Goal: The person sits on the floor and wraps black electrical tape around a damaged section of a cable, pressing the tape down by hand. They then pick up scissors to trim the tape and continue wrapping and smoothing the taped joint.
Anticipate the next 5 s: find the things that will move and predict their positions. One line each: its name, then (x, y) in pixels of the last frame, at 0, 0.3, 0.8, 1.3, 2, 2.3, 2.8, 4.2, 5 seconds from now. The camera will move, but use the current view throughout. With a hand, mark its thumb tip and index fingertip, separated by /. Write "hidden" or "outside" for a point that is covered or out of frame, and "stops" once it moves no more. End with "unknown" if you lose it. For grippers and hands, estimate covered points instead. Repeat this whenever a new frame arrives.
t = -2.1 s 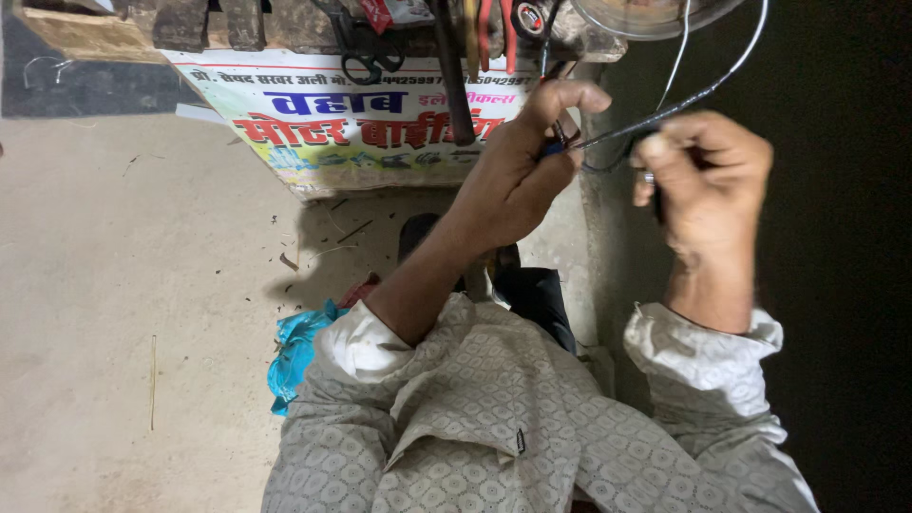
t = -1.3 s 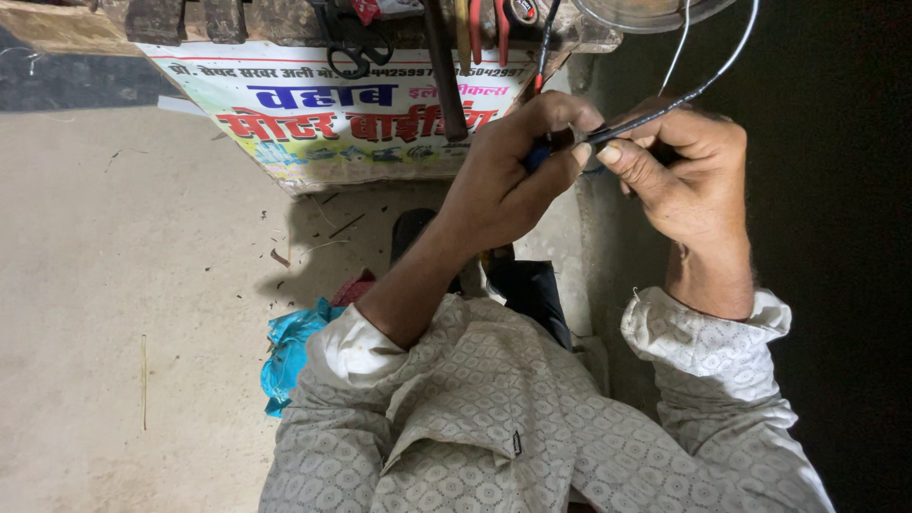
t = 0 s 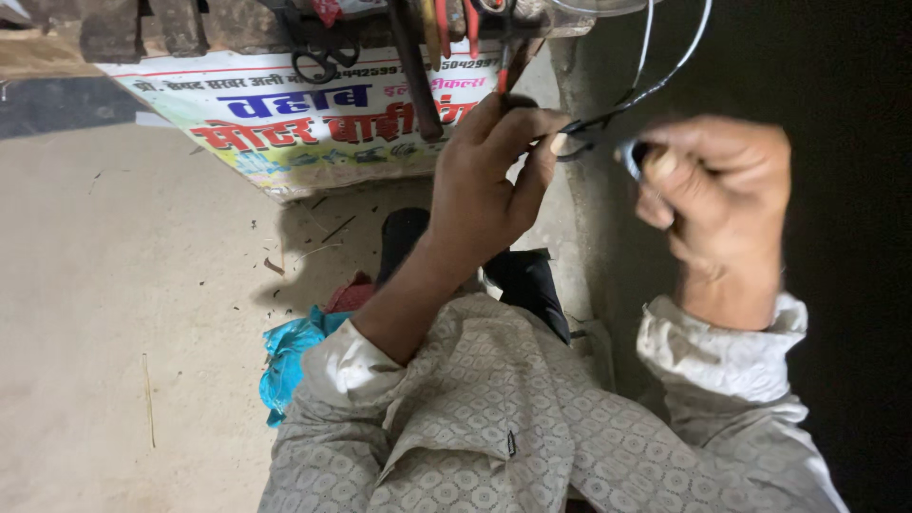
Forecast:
white cable with black taped joint: (587, 124) (575, 116) (555, 141) (562, 124) (563, 124) (563, 120) (562, 126) (553, 113) (562, 109)
black electrical tape: (633, 157) (612, 107) (571, 115) (552, 113) (561, 134) (562, 137) (571, 146) (528, 73) (580, 128)
left hand: (551, 143)/(559, 117) (534, 151)/(542, 127) (563, 148)/(548, 117) (549, 148)/(543, 121) (552, 148)/(542, 115) (545, 145)/(548, 115) (534, 154)/(540, 91) (546, 133)/(544, 104) (535, 134)/(538, 110)
right hand: (660, 158)/(650, 149) (633, 98)/(620, 107) (588, 84)/(586, 97) (636, 95)/(615, 86) (551, 163)/(560, 117) (562, 177)/(569, 87) (567, 187)/(602, 165) (567, 61)/(578, 76) (556, 162)/(569, 77)

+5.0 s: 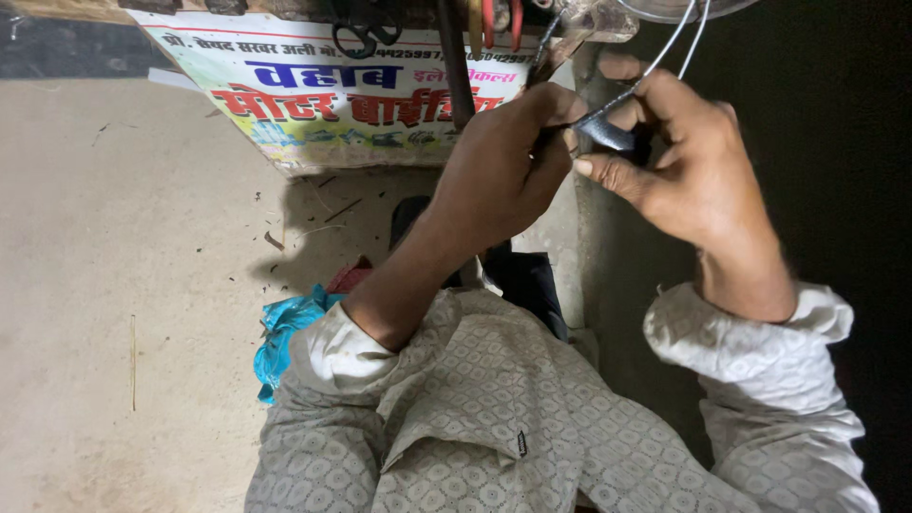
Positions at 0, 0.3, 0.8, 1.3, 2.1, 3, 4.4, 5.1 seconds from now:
white cable with black taped joint: (596, 114) (590, 117) (573, 111) (580, 108) (580, 107) (582, 101) stops
black electrical tape: (608, 135) (598, 142) (560, 86) (552, 117) (605, 155) (547, 115) hidden (605, 122)
left hand: (564, 136)/(572, 112) (562, 141)/(558, 77) (558, 143)/(546, 123) (559, 126)/(564, 100) (564, 132)/(548, 115) (572, 124)/(573, 93) (575, 117)/(572, 83) (565, 111)/(563, 70)
right hand: (580, 166)/(605, 82) (599, 171)/(599, 175) (560, 60)/(575, 58) (624, 112)/(632, 59) (633, 186)/(634, 188) (647, 75)/(653, 55) outside/(667, 13) (621, 143)/(610, 148)

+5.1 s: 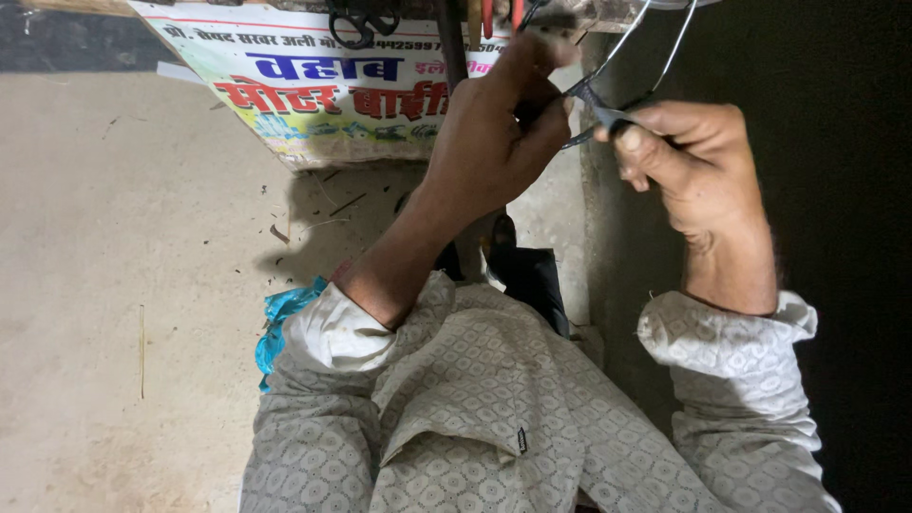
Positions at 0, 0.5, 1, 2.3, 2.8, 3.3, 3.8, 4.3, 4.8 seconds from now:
black electrical tape: (606, 114) (653, 77) (602, 5) (600, 30) (588, 100) (598, 88) (576, 99) (601, 97) (584, 51)
left hand: (563, 102)/(561, 60) (573, 114)/(555, 95) (576, 108)/(584, 72) (583, 112)/(578, 89) (577, 92)/(581, 66) (572, 92)/(577, 79) (557, 100)/(569, 84) (565, 100)/(573, 72) (580, 116)/(572, 107)
right hand: (622, 135)/(611, 141) (655, 87)/(667, 54) (640, 22)/outside (642, 31)/(645, 32) (647, 47)/(650, 22) (600, 105)/(589, 58) (588, 117)/(581, 85) (616, 121)/(608, 126) (605, 42)/(619, 40)

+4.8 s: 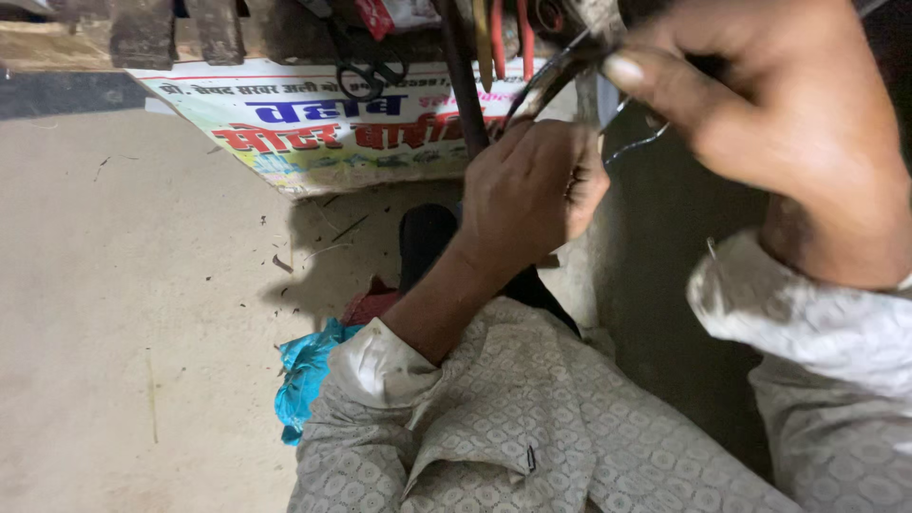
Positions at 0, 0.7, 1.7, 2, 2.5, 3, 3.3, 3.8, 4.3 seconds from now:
white cable with black taped joint: (600, 133) (583, 139) (588, 120) (588, 120) (584, 117) (577, 101) (573, 105) (574, 96) (584, 98)
black electrical tape: (606, 86) (597, 140) (619, 152) (597, 122) (638, 111) (573, 69) (592, 100) (628, 97) (581, 20)
left hand: (600, 145)/(592, 138) (582, 158)/(579, 124) (597, 135)/(586, 109) (586, 134)/(591, 108) (576, 135)/(567, 128) (580, 117)/(574, 90) (570, 120)/(571, 94) (564, 108)/(556, 103) (587, 114)/(583, 80)
right hand: (629, 76)/(643, 73) (608, 162)/(595, 134) (658, 67)/(665, 64) (590, 151)/(578, 136) (680, 104)/(669, 124) (598, 52)/(593, 43) (609, 130)/(590, 88) (680, 108)/(661, 107) (567, 47)/(578, 31)

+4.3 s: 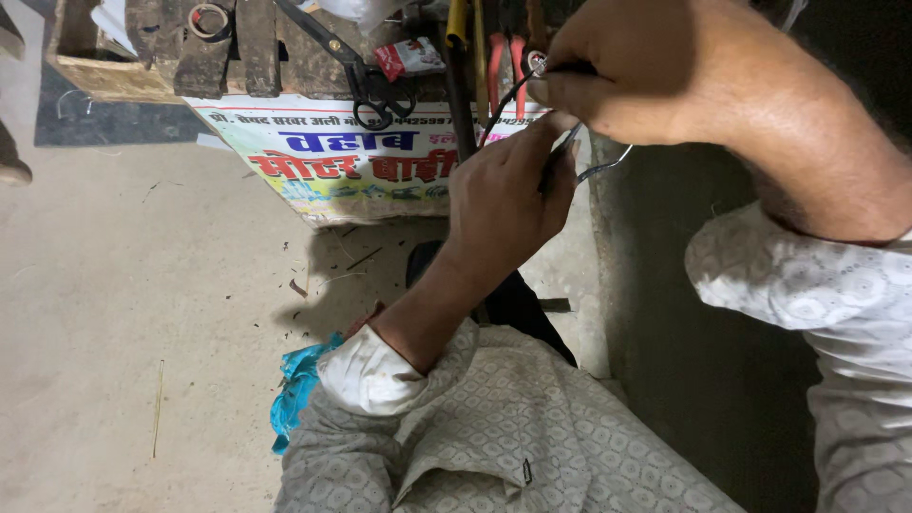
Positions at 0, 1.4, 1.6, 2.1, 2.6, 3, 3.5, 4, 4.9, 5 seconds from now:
white cable with black taped joint: (570, 137) (606, 133) (611, 137) (631, 129) (617, 139) (614, 137) (610, 152) (620, 150) (621, 164) (611, 166)
black electrical tape: (567, 71) (571, 89) (573, 105) (618, 141) (629, 145) (622, 172) (589, 104) (588, 111) stops
left hand: (573, 151)/(568, 121) (585, 94)/(578, 104) (601, 112)/(582, 70) (636, 156)/(618, 132) (620, 140)/(589, 130) (616, 189)/(629, 178) (597, 110)/(589, 100) (595, 137)/(599, 115) (594, 132)/(580, 120) (598, 129)/(585, 122)
right hand: (554, 93)/(566, 81) (659, 132)/(633, 102) (658, 131)/(634, 114) (659, 115)/(654, 105) (649, 116)/(643, 111) (655, 111)/(637, 105) (655, 141)/(630, 128) (651, 131)/(645, 124) (653, 166)/(634, 137) (645, 171)/(627, 148)

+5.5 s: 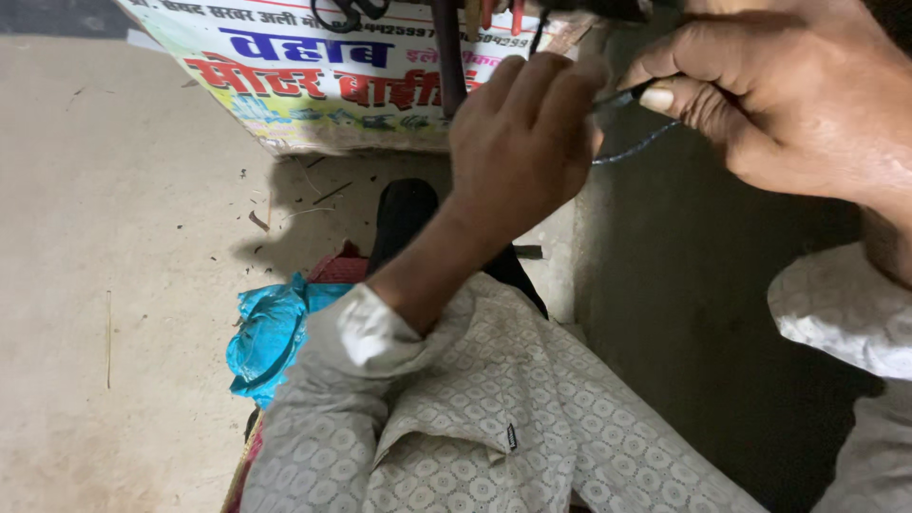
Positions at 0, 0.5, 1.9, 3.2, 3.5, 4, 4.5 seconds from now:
white cable with black taped joint: (620, 100) (621, 105) (630, 108) (621, 133) (622, 135) (635, 113) (626, 126)
black electrical tape: (612, 79) (633, 112) hidden (614, 92) (591, 147) (609, 149) (630, 152)
left hand: (575, 102)/(597, 67) (617, 138)/(634, 129) (607, 93)/(619, 64) (606, 97)/(606, 94) (593, 159)/(602, 107) (608, 128)/(624, 123) (631, 178)/(623, 157)
right hand: (657, 102)/(650, 76) (654, 93)/(645, 75) (662, 100)/(654, 76) (668, 139)/(634, 112) (665, 138)/(661, 102) (654, 112)/(646, 90) (667, 104)/(660, 88)

